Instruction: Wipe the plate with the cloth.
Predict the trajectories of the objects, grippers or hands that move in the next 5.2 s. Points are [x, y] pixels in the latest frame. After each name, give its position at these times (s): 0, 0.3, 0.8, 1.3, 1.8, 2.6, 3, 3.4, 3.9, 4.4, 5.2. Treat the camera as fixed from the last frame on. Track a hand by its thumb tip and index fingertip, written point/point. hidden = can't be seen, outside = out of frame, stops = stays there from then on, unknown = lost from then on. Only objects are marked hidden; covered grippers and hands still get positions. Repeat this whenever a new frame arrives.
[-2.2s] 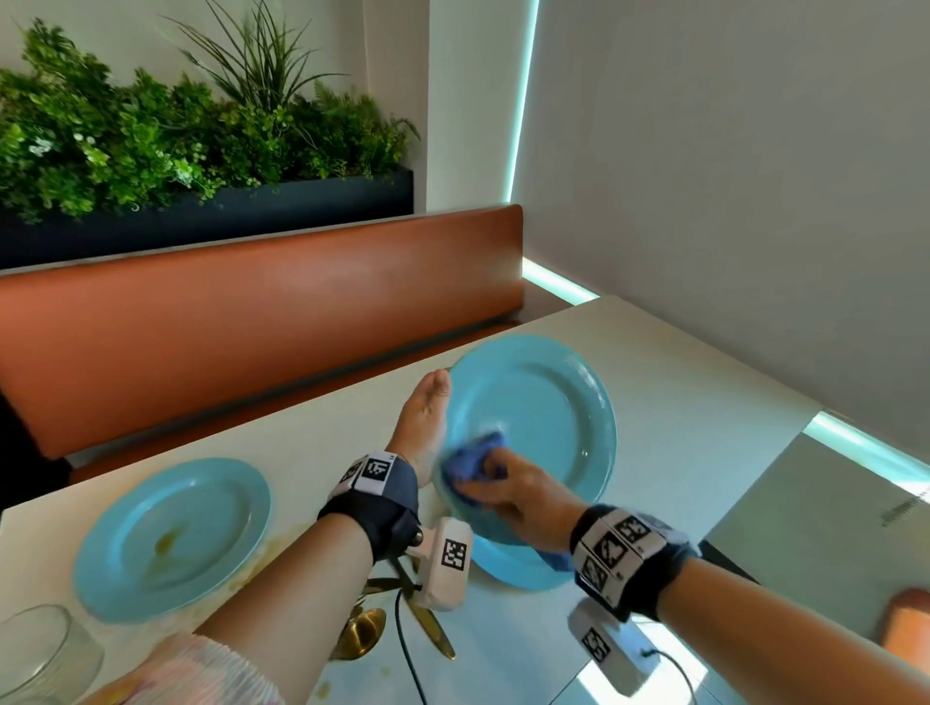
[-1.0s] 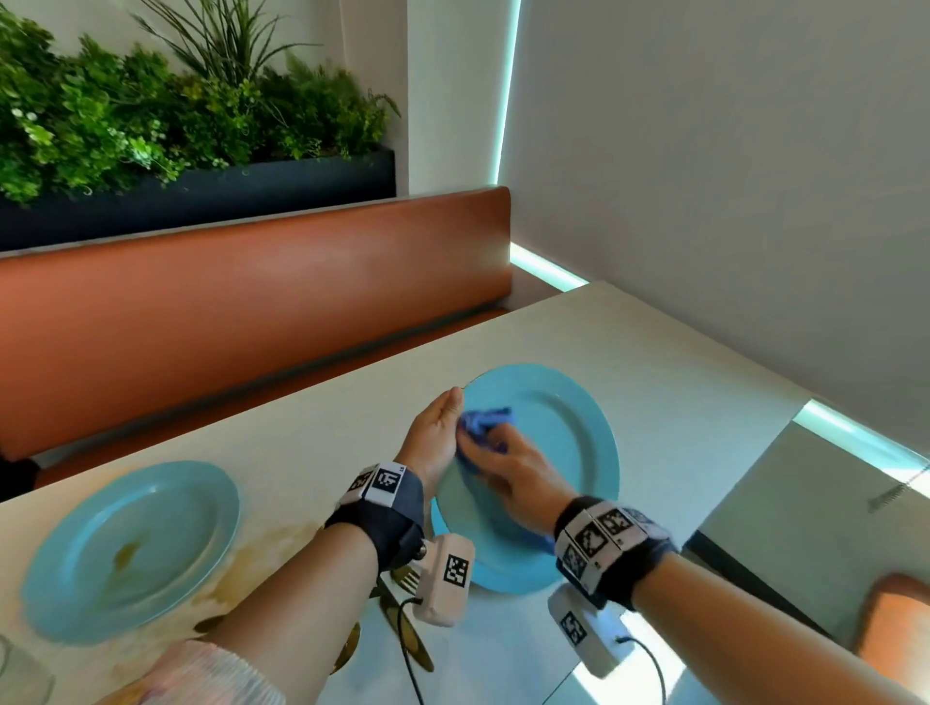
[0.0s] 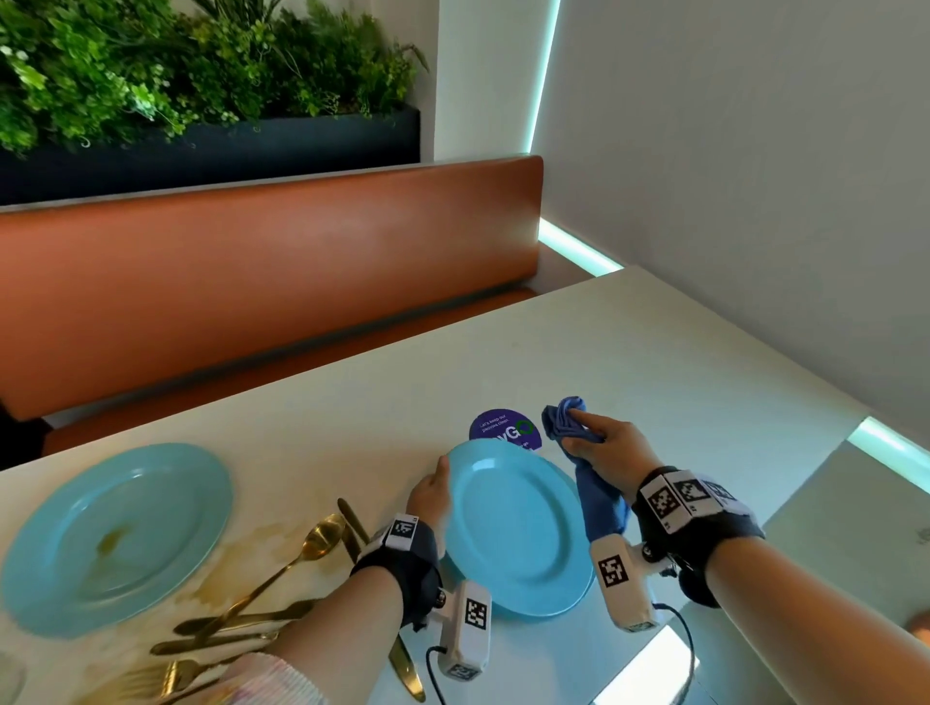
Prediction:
light blue plate: [517, 525] [513, 526] [504, 575] stops
light blue plate: [116, 538] [116, 538] [116, 538] [116, 538] [118, 527] [339, 467] [424, 486] [492, 470] [479, 455] [467, 439] [466, 448]
blue cloth: [586, 462] [580, 468] [553, 485] [421, 491] [402, 515] [429, 472] [423, 527] [488, 469] [478, 519] [507, 472] [446, 498]
left hand: [444, 452]/[456, 477] [452, 497]/[431, 486] [461, 503]/[429, 486] [182, 509]/[150, 537] [185, 588]/[185, 591] [218, 465]/[246, 453] [314, 444]/[339, 454] [382, 416]/[407, 420] [379, 402]/[406, 414] [362, 384]/[388, 392] [360, 389]/[385, 403]
right hand: [566, 440]/[566, 410] [556, 449]/[559, 422] [528, 476]/[529, 462] [414, 471]/[401, 474] [386, 498]/[381, 496] [418, 460]/[421, 437] [422, 561]/[420, 545] [483, 505]/[474, 496] [501, 552]/[475, 550] [525, 498]/[496, 497] [467, 526]/[446, 532]

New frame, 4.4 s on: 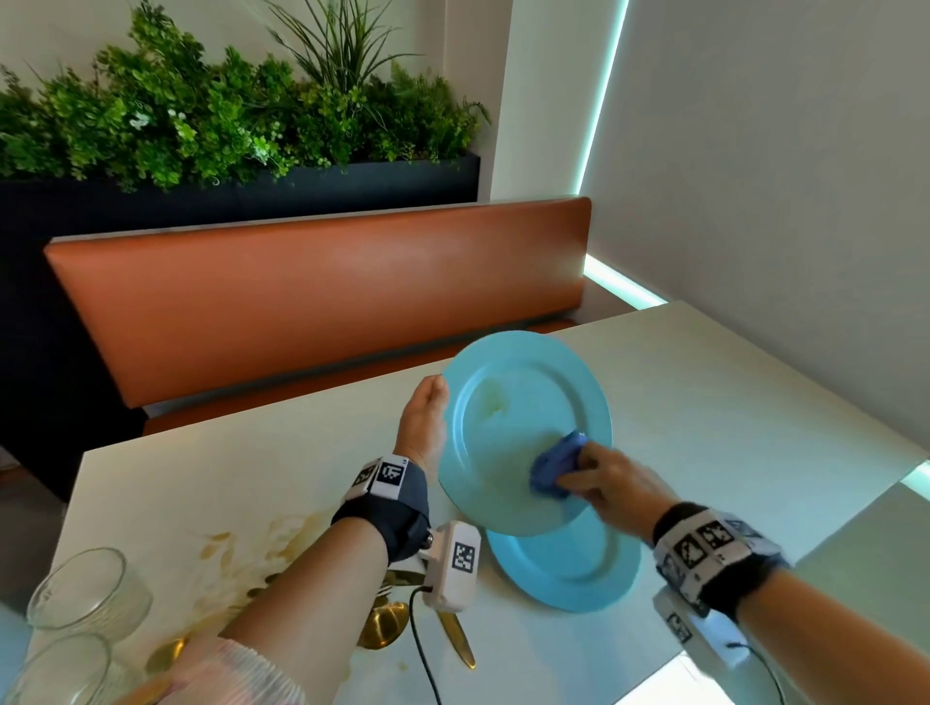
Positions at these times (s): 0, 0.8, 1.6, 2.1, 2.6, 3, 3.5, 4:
light blue plate: [525, 432] [523, 438] [541, 463] [546, 455] [536, 433] [548, 472] [547, 484] [558, 537]
blue cloth: [558, 464] [505, 479] [577, 363] [500, 389] [477, 453] [590, 388] [521, 535] [637, 479]
left hand: [440, 378]/[462, 385] [440, 381]/[461, 392] [478, 388]/[498, 402] [467, 387]/[490, 400] [455, 371]/[478, 378] [478, 394]/[500, 407] [461, 421]/[482, 429] [480, 487]/[487, 494]
right hand: [573, 488]/[549, 484] [524, 504]/[504, 509] [559, 393]/[551, 375] [501, 428]/[485, 412] [488, 492]/[465, 483] [590, 415]/[574, 394] [529, 568]/[508, 567] [628, 479]/[625, 446]

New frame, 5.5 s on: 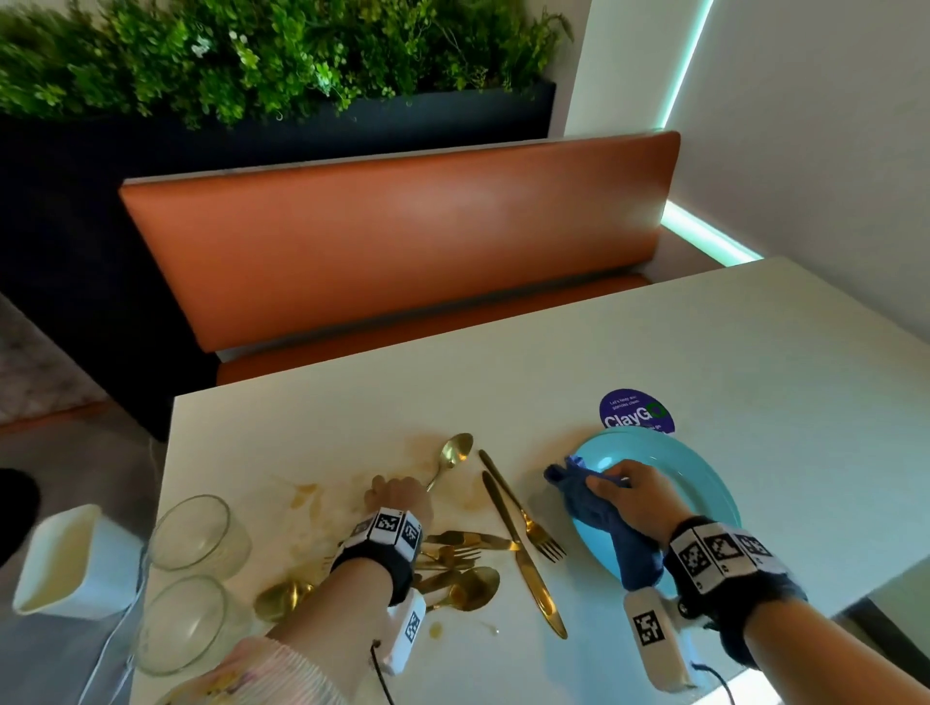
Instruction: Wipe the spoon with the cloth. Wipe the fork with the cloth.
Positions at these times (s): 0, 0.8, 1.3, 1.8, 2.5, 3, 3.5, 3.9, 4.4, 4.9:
blue cloth: [599, 512] [533, 417] [553, 388] [552, 399] [561, 378] [538, 425] [484, 437] [516, 429] [517, 436] [550, 447]
gold spoon: [432, 481] [499, 422] [519, 412] [531, 418] [545, 386] [533, 375] [443, 376] [349, 402] [345, 402] [341, 408]
left hand: [413, 494]/[409, 496] [501, 437]/[504, 440] [507, 429]/[513, 437] [524, 429]/[524, 437] [530, 418]/[540, 442] [489, 404]/[493, 408] [454, 388]/[455, 399] [354, 403]/[345, 422] [356, 404]/[341, 415] [499, 481]/[512, 472]
right hand: [588, 478]/[598, 503] [534, 404]/[529, 400] [545, 382]/[551, 385] [555, 386]/[558, 387] [558, 353]/[555, 367] [523, 407]/[538, 421] [465, 431]/[480, 424] [496, 420]/[514, 419] [494, 426]/[515, 423] [525, 432]/[553, 431]

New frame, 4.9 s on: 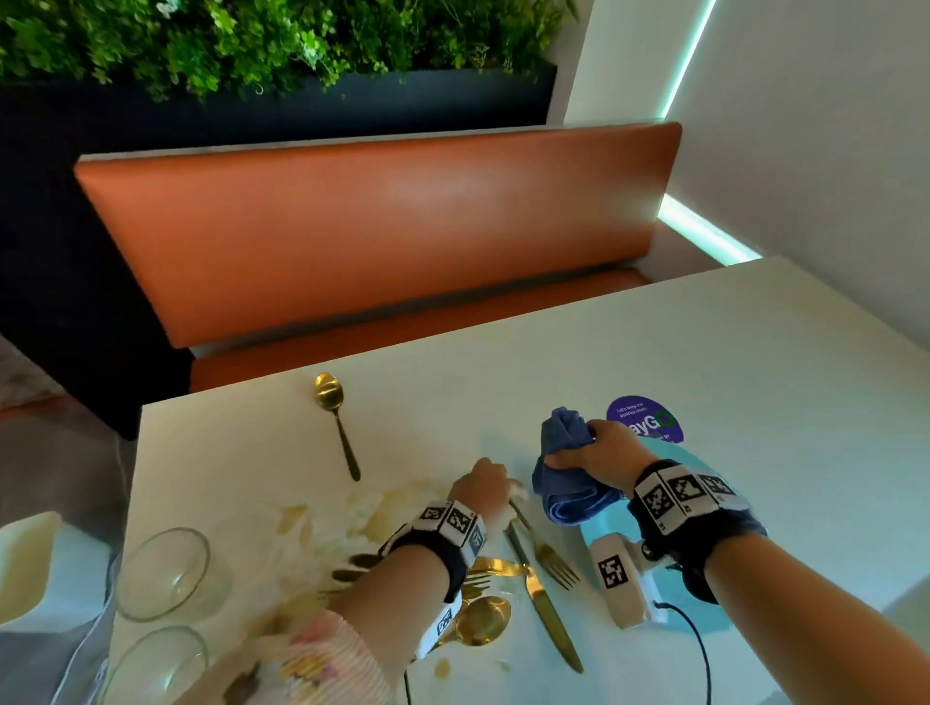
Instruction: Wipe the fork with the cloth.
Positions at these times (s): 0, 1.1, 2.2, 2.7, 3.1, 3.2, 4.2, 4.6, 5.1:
blue cloth: [570, 468] [562, 450] [533, 419] [551, 385] [528, 445] [528, 454] [523, 450] [531, 448] [537, 467]
gold fork: [538, 542] [510, 464] [519, 435] [543, 398] [531, 402] [528, 400] [374, 419] [366, 411] [365, 413]
left hand: [510, 501]/[522, 489] [515, 459]/[512, 460] [509, 415]/[510, 430] [509, 436]/[524, 466] [507, 470]/[505, 485] [477, 457]/[471, 469] [380, 413]/[362, 428] [368, 416]/[362, 427] [412, 451]/[398, 460]
right hand: [544, 453]/[571, 450] [568, 417]/[555, 442] [532, 400]/[525, 412] [547, 357]/[544, 369] [511, 423]/[527, 443] [508, 438]/[525, 453] [498, 441]/[516, 441] [507, 434]/[525, 435] [522, 455]/[536, 458]

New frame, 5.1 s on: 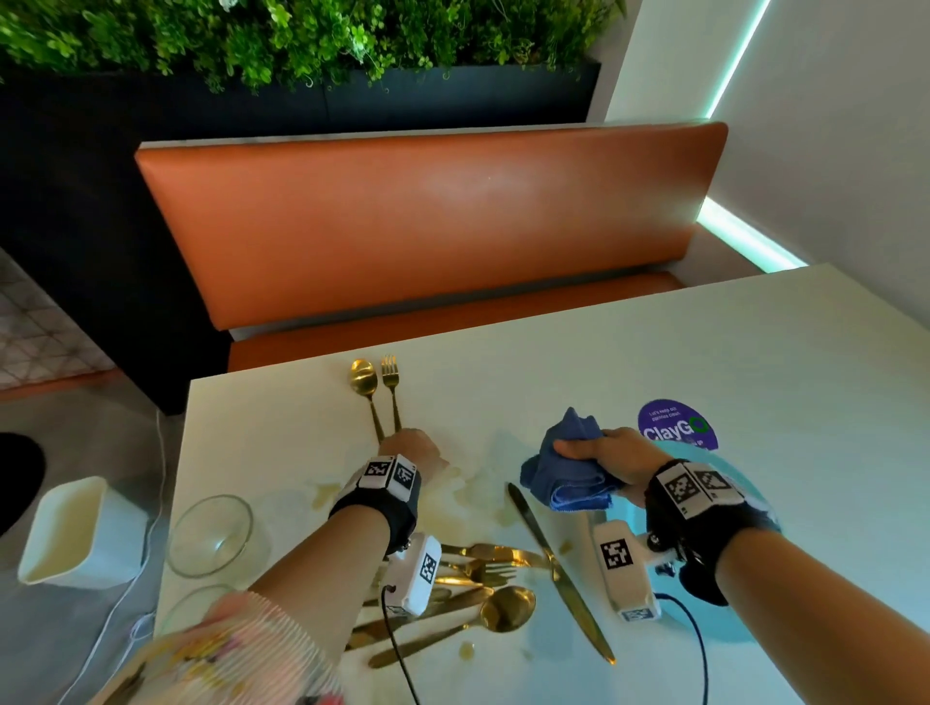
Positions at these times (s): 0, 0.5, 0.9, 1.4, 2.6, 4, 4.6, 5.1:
blue cloth: [567, 464] [581, 531] [611, 564] [562, 536] [635, 449] [510, 507] [540, 442] [540, 427]
gold spoon: [458, 628] [458, 628] [483, 628] [538, 613] [567, 541] [506, 443] [423, 394] [395, 390]
left hand: [441, 440]/[426, 449] [471, 640]/[455, 603] [480, 613]/[465, 602] [529, 543]/[519, 537] [531, 561]/[529, 564] [528, 441]/[516, 439] [433, 390]/[413, 408] [407, 399]/[390, 416]
right hand: [552, 451]/[565, 455] [579, 493]/[583, 522] [615, 524]/[615, 558] [554, 525]/[537, 526] [635, 430]/[652, 447] [494, 487]/[506, 495] [522, 426]/[540, 432] [522, 412]/[539, 420]

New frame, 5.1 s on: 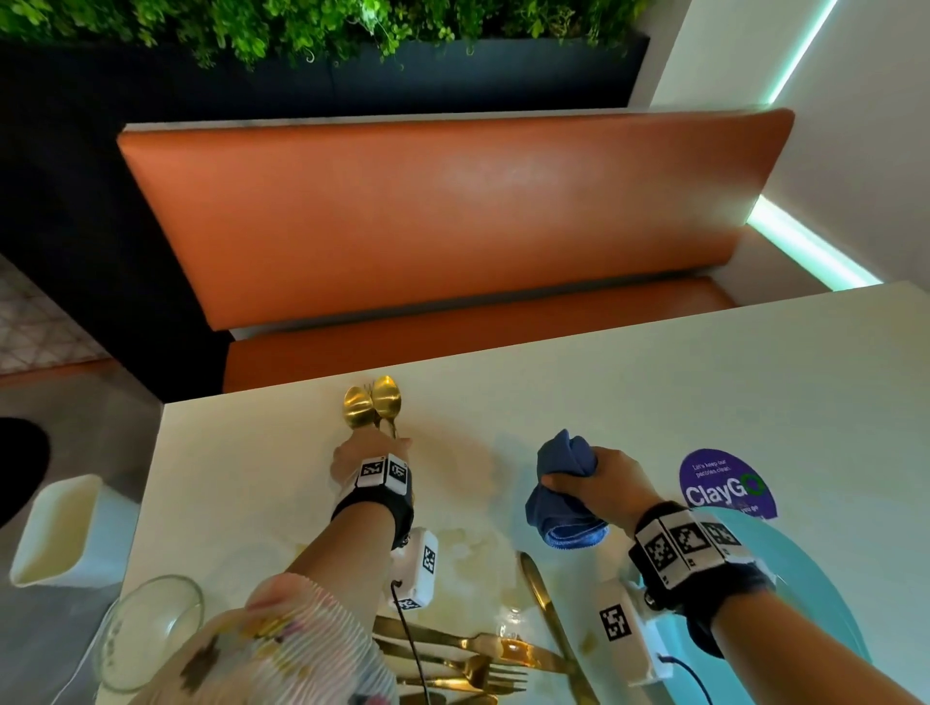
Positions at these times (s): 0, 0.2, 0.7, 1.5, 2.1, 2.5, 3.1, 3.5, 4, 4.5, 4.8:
blue cloth: [564, 491] [572, 497] [597, 564] [618, 704] [592, 621] [692, 553] [608, 558] [543, 567] [517, 536] [539, 495] [545, 493]
gold fork: [458, 679] [458, 679] [458, 679] [469, 631] [545, 697] [539, 615] [603, 580] [559, 522] [507, 473] [421, 435] [416, 438]
left hand: [408, 437]/[387, 457] [414, 439]/[391, 454] [455, 595]/[438, 574] [470, 642]/[467, 626] [564, 684]/[553, 674] [540, 618]/[528, 603] [572, 626]/[558, 605] [517, 601]/[520, 580] [519, 472]/[519, 481] [423, 419]/[409, 430] [418, 430]/[406, 443]
right hand: [543, 473]/[563, 479] [551, 477]/[572, 483] [580, 530]/[597, 555] [628, 648]/[630, 689] [581, 605]/[608, 647] [681, 542]/[690, 578] [625, 546]/[618, 550] [549, 553]/[546, 571] [516, 515]/[535, 538] [522, 485]/[544, 497] [527, 480]/[546, 490]

